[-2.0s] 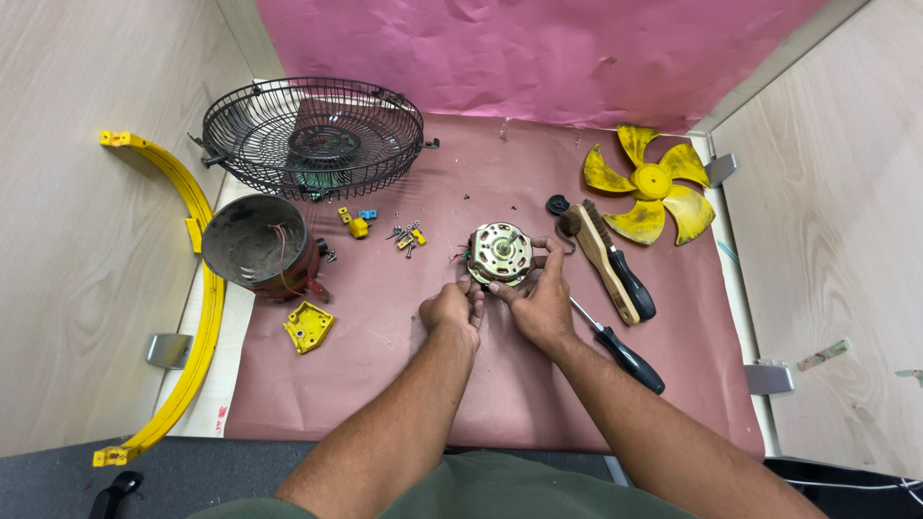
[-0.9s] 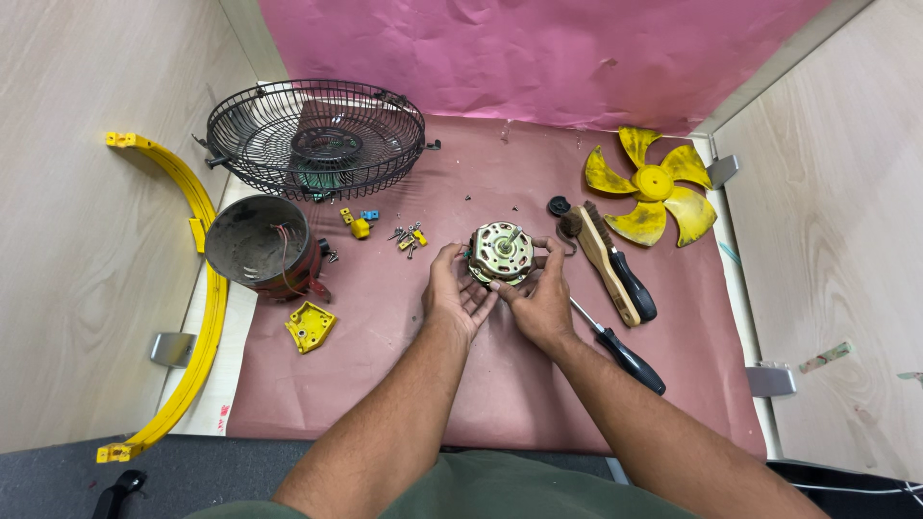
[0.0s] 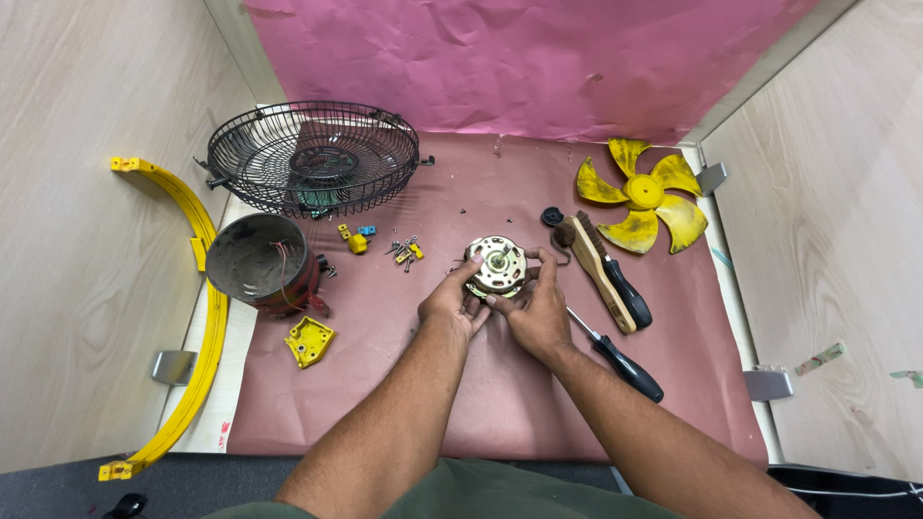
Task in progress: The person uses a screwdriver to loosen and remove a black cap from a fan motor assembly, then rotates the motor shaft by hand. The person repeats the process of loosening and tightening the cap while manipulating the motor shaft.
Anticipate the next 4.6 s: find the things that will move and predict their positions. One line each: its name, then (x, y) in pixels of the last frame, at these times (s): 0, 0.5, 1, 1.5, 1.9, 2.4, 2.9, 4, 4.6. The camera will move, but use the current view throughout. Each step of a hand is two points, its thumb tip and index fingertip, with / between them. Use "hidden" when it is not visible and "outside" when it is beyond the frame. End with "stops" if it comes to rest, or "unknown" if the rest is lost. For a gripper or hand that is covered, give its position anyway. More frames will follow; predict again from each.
round metal fan motor: (496, 267) (494, 269) (497, 268) (493, 267) (492, 266) (491, 268) (488, 259) (494, 222) (495, 223)
black-handled screwdriver: (617, 358) (617, 358) (617, 358) (583, 326) (603, 346) (593, 337) (601, 285) (545, 178) (534, 178)
left hand: (480, 259)/(472, 274) (474, 264)/(463, 282) (477, 261)/(469, 274) (475, 260)/(469, 267) (475, 264)/(471, 278) (474, 263)/(467, 279) (472, 259)/(471, 263) (480, 222)/(476, 233) (480, 222)/(476, 231)
right hand: (490, 301)/(528, 252) (489, 303)/(527, 252) (499, 305)/(531, 253) (589, 326)/(608, 290) (602, 359)/(609, 332) (587, 345)/(584, 314) (612, 318)/(608, 280) (540, 190)/(561, 138) (515, 193)/(543, 146)

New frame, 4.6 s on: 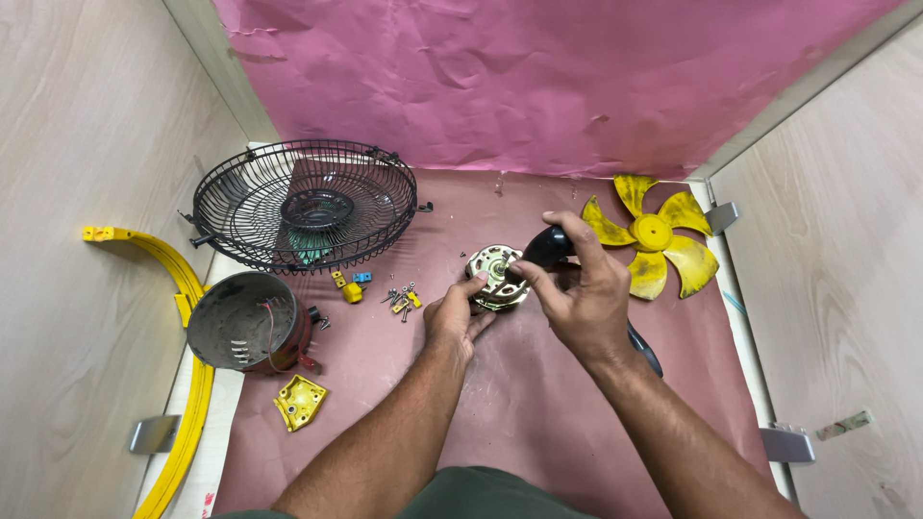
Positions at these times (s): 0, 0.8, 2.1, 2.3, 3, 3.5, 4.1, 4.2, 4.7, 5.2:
black-handled screwdriver: (538, 252) (519, 267) (517, 255) (518, 254) (513, 262) (515, 259) (514, 255) (517, 256) (519, 267) (518, 271)
right hand: (519, 265)/(548, 218) (517, 280)/(531, 224) (508, 266)/(512, 211) (505, 266)/(510, 216) (494, 276)/(500, 222) (498, 274)/(502, 220) (513, 271)/(506, 203) (519, 272)/(510, 205) (508, 269)/(520, 218) (510, 281)/(518, 230)

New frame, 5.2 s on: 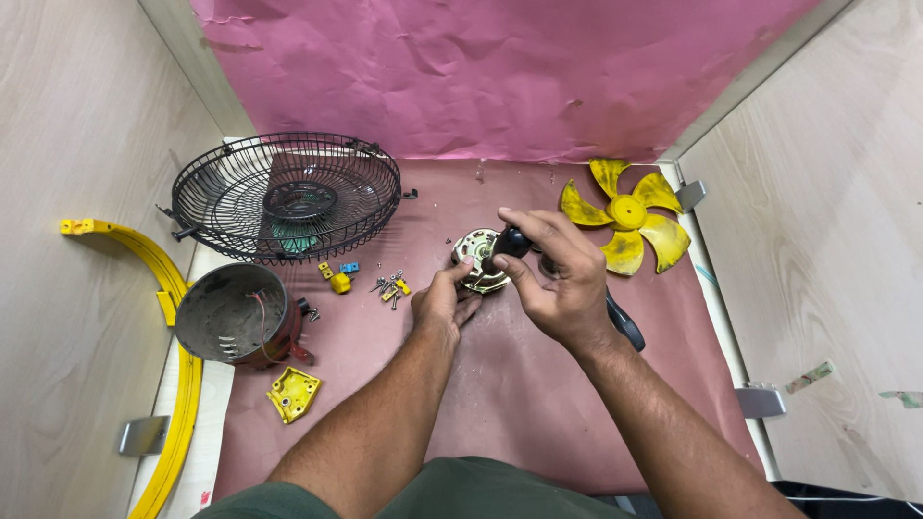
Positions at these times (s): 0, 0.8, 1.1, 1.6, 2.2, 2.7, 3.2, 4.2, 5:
round metal fan motor: (482, 261) (481, 259) (479, 260) (478, 257) (476, 258) (475, 260) (466, 243) (472, 246) (474, 244)
black-handled screwdriver: (505, 247) (498, 247) (496, 246) (507, 244) (501, 265) (505, 259) (508, 247) stops
right hand: (497, 260)/(503, 209) (490, 263)/(492, 211) (487, 261)/(489, 212) (505, 259)/(505, 210) (479, 270)/(489, 234) (490, 266)/(494, 229) (493, 258)/(503, 218) (505, 256)/(498, 204) (511, 256)/(508, 202)

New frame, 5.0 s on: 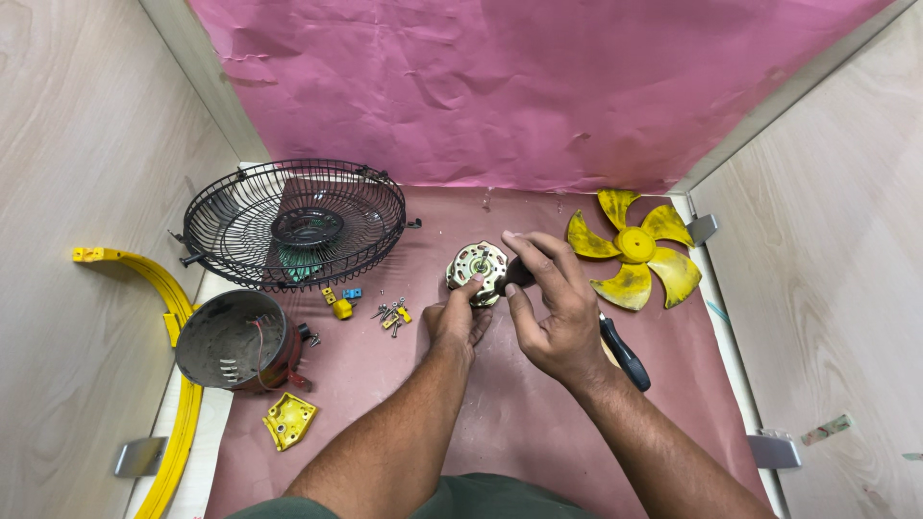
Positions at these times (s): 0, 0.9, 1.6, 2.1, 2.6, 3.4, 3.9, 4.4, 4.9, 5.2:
left hand: (480, 275)/(484, 294) (479, 277)/(476, 299) (479, 275)/(471, 297) (477, 280)/(449, 295) (479, 280)/(464, 282) (478, 281)/(467, 287) (478, 279)/(464, 290) (479, 280)/(469, 290) stops
right hand: (513, 290)/(509, 237) (516, 283)/(518, 238) (503, 287)/(497, 244) (501, 290)/(496, 243) (501, 291)/(502, 248) (502, 296)/(491, 248) (509, 295)/(499, 248) (511, 286)/(509, 239) (501, 289)/(495, 235) (495, 282)/(497, 234)

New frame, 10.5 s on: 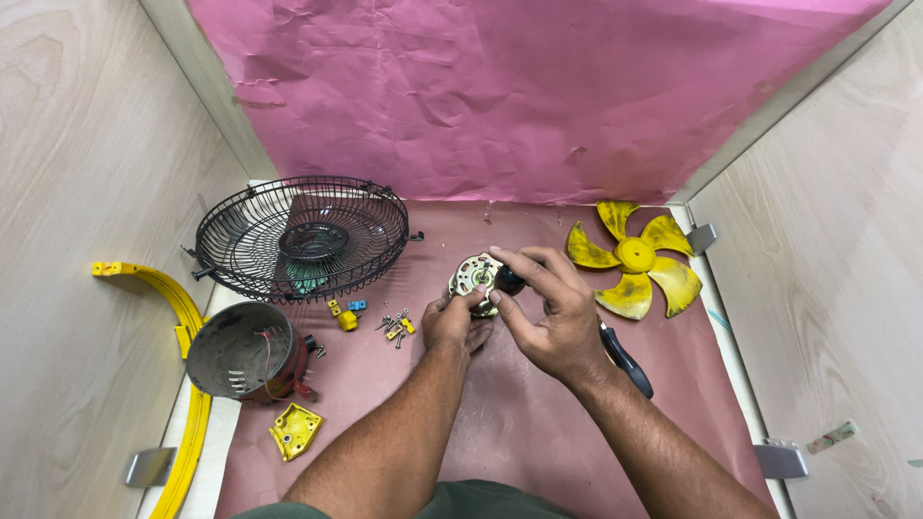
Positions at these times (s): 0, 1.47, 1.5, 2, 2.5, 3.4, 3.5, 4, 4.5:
black-handled screwdriver: (508, 281) (504, 280) (504, 281) (502, 285) (506, 280) (493, 299) (493, 302) (504, 291) (496, 292)
right hand: (492, 297)/(493, 250) (500, 298)/(493, 246) (500, 298)/(494, 246) (498, 298)/(492, 254) (493, 297)/(494, 249) (499, 310)/(477, 273) (493, 317)/(475, 279) (491, 301)/(492, 262) (498, 310)/(476, 270)

